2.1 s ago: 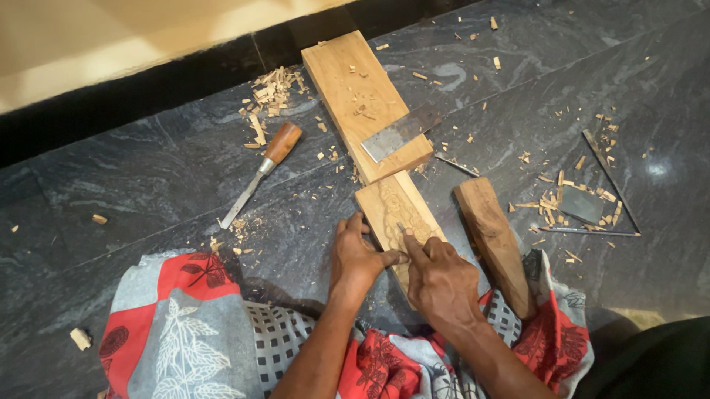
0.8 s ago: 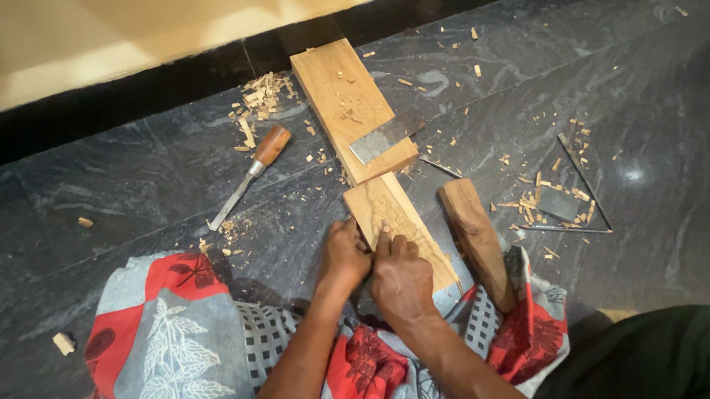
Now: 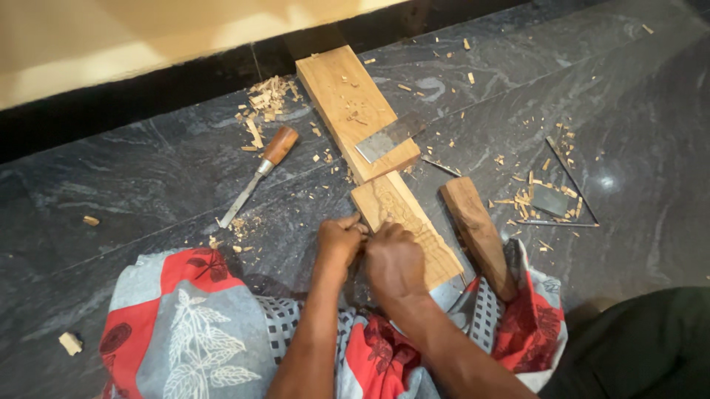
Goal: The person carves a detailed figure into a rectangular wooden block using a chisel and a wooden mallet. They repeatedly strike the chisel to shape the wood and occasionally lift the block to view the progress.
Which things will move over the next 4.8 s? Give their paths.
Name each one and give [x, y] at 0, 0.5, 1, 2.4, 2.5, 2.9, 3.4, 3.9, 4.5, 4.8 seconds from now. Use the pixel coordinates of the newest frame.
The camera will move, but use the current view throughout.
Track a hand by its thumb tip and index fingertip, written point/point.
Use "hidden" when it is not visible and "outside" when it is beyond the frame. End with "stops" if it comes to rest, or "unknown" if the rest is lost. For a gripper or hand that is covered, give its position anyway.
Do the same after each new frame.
left hand: [363, 228]/[362, 214] [397, 241]/[380, 222] [394, 245]/[375, 223] [390, 245]/[377, 227] stops
right hand: [382, 248]/[388, 234] [411, 250]/[401, 228] [407, 242]/[397, 224] [422, 226]/[397, 217] [420, 232]/[400, 222] [413, 238]/[399, 223] [412, 240]/[399, 222] [411, 231]/[394, 217] [410, 237]/[396, 222] [410, 237]/[397, 223]

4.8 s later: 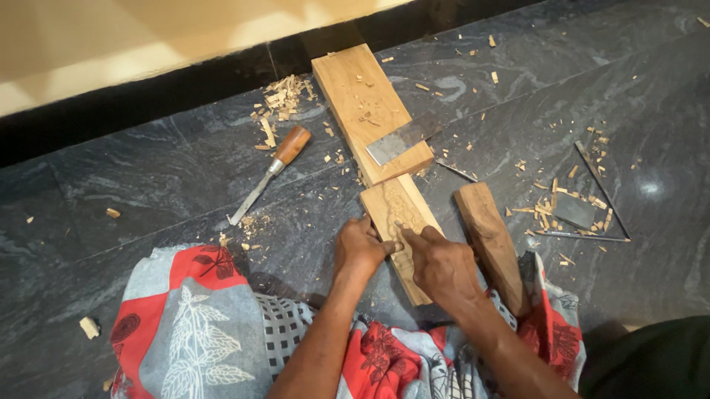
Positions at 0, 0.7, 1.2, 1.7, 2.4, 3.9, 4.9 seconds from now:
carved wooden block: [406, 237] [414, 243] [414, 243] [415, 247] [413, 247] [461, 245] [464, 250]
small metal carving chisel: [402, 228] [402, 221] [402, 220] [447, 225] [446, 235] hidden hidden
left hand: [398, 248]/[382, 227] [398, 251]/[383, 230] [399, 249]/[385, 232] [402, 254]/[371, 211] [393, 220]/[343, 189] [439, 213]/[461, 214] [432, 208]/[460, 206]
right hand: [418, 245]/[405, 230] [431, 233]/[404, 224] [430, 225]/[406, 220] [466, 241]/[448, 226] [460, 257]/[453, 235] [505, 267]/[486, 247] [517, 284]/[483, 274]

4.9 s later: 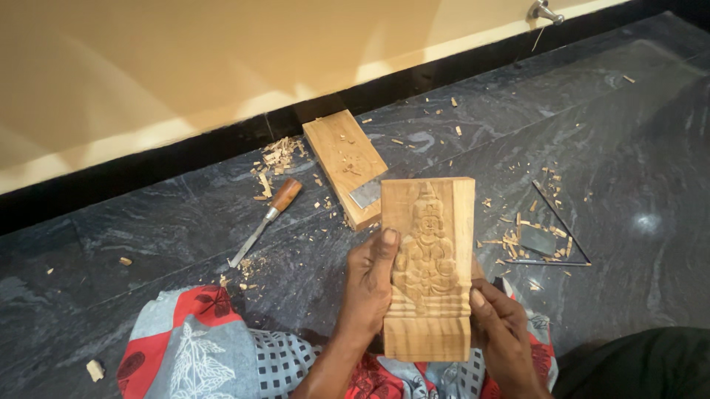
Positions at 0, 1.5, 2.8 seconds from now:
carved wooden block: [427, 268] [370, 261] [369, 249]
small metal carving chisel: hidden [417, 247] [383, 242]
left hand: [391, 233]/[417, 232] [369, 297]/[345, 246] [377, 284]/[347, 231]
right hand: [478, 296]/[451, 291] [429, 270]/[427, 253] [399, 269]/[386, 243]

